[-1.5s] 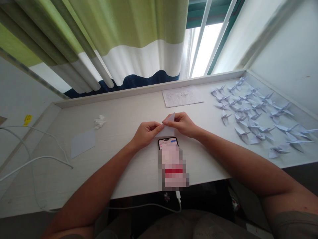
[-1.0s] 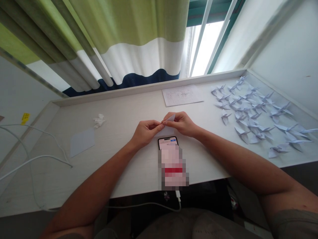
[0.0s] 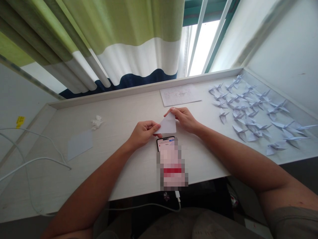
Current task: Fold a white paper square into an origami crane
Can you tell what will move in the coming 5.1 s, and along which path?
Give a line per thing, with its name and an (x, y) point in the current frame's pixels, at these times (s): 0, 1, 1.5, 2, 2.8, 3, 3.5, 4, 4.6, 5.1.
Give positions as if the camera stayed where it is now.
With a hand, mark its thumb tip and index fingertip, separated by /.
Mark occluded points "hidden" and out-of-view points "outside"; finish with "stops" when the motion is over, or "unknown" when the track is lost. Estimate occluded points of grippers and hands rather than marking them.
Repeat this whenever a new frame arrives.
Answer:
white origami paper square: (167, 125) (168, 116) (161, 119) (160, 117) (158, 118) (160, 120) (158, 120) (158, 120) (160, 123) (161, 126)
left hand: (163, 126)/(161, 130) (160, 125)/(159, 125) (159, 122)/(158, 126) (160, 124)/(155, 116) (150, 115)/(156, 120) (154, 119)/(151, 110) (156, 120)/(151, 114) (157, 121)/(155, 120) (157, 122)/(155, 119) (159, 124)/(158, 123)
right hand: (169, 107)/(166, 118) (171, 105)/(175, 116) (163, 115)/(168, 126) (162, 119)/(165, 124) (163, 119)/(168, 122) (164, 121)/(169, 123) (167, 120)/(172, 122) (163, 119)/(163, 119) (166, 115)/(166, 120) (162, 125)/(162, 124)

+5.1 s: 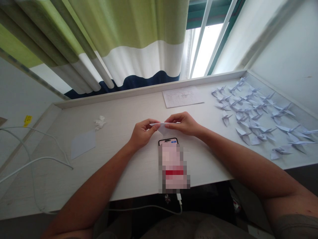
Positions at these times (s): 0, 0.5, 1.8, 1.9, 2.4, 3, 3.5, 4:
white origami paper square: (163, 127) (162, 125) (166, 128) (167, 129) (169, 131) (167, 127) (168, 127) (166, 124)
left hand: (161, 125)/(160, 124) (163, 124)/(160, 121) (166, 131)/(164, 132) (166, 132)/(164, 134) (166, 133)/(164, 137) (163, 126)/(162, 131) (163, 127)/(162, 131) (164, 125)/(161, 122)
right hand: (164, 126)/(164, 126) (165, 124)/(164, 123) (165, 122)/(165, 126) (165, 122)/(166, 126) (166, 120)/(166, 125) (170, 113)/(167, 119) (170, 113)/(166, 118) (173, 110)/(169, 114)

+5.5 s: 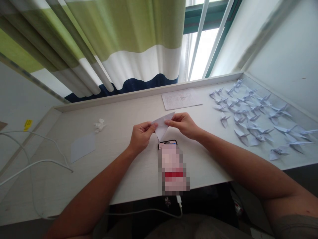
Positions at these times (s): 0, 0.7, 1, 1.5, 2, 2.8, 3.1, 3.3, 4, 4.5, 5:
white origami paper square: (162, 125) (162, 124) (162, 126) (161, 121) (160, 121) (156, 117) (155, 117) (155, 117) (156, 117) (157, 117) (159, 119)
left hand: (161, 124)/(158, 131) (159, 124)/(158, 129) (160, 125)/(159, 129) (156, 120)/(158, 123) (157, 120)/(158, 124) (151, 117)/(154, 122) (151, 117)/(153, 121) (151, 117)/(153, 122) (151, 117)/(153, 123) (152, 117)/(153, 122) (155, 119)/(156, 124)
right hand: (165, 122)/(167, 125) (172, 112)/(169, 121) (170, 113)/(171, 122) (164, 123)/(163, 130) (161, 124)/(162, 130) (158, 125)/(159, 131) (157, 125)/(159, 133) (156, 126)/(157, 135) (155, 133)/(160, 136) (160, 131)/(166, 135) (164, 123)/(163, 125)

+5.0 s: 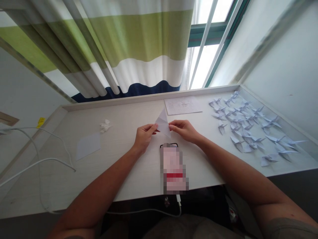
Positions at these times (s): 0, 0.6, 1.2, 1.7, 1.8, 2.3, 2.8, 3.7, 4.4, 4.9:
white origami paper square: (163, 123) (164, 124) (159, 124) (164, 129) (164, 131) (165, 130) (165, 130) (163, 126) (162, 127) (167, 126)
left hand: (160, 123)/(160, 127) (163, 125)/(160, 129) (165, 133)/(161, 134) (158, 134)/(153, 135) (158, 134)/(155, 135) (159, 136)/(159, 130) (162, 131)/(159, 130) (155, 132)/(156, 120) (162, 130)/(158, 122) (164, 130)/(159, 125)
right hand: (168, 127)/(166, 129) (166, 124)/(171, 126) (169, 129)/(166, 131) (171, 126)/(171, 129) (171, 126)/(170, 129) (171, 126)/(172, 129) (172, 125)/(171, 127) (172, 125)/(172, 125) (173, 128)/(170, 123) (170, 127)/(169, 115)

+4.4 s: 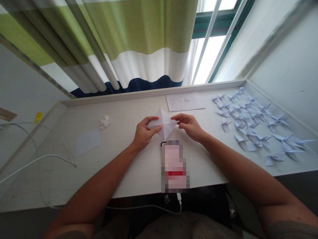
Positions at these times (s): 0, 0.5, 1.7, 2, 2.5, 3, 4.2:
right hand: (174, 125)/(171, 120) (171, 124)/(170, 111) (168, 126)/(166, 121) (168, 128)/(166, 119) (168, 126)/(165, 121) (171, 125)/(168, 118) (169, 124)/(168, 123)

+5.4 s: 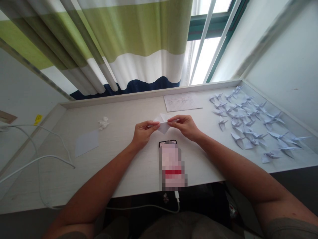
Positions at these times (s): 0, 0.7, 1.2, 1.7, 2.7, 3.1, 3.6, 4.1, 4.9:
left hand: (162, 125)/(159, 123) (161, 126)/(158, 123) (160, 126)/(157, 120) (156, 123)/(146, 115) (161, 126)/(162, 121) (160, 124)/(157, 118) (161, 126)/(159, 120) (163, 128)/(162, 122) (162, 128)/(162, 124)
right hand: (167, 124)/(167, 122) (169, 125)/(168, 122) (168, 123)/(165, 120) (168, 124)/(166, 118) (168, 126)/(164, 114) (168, 125)/(166, 117) stops

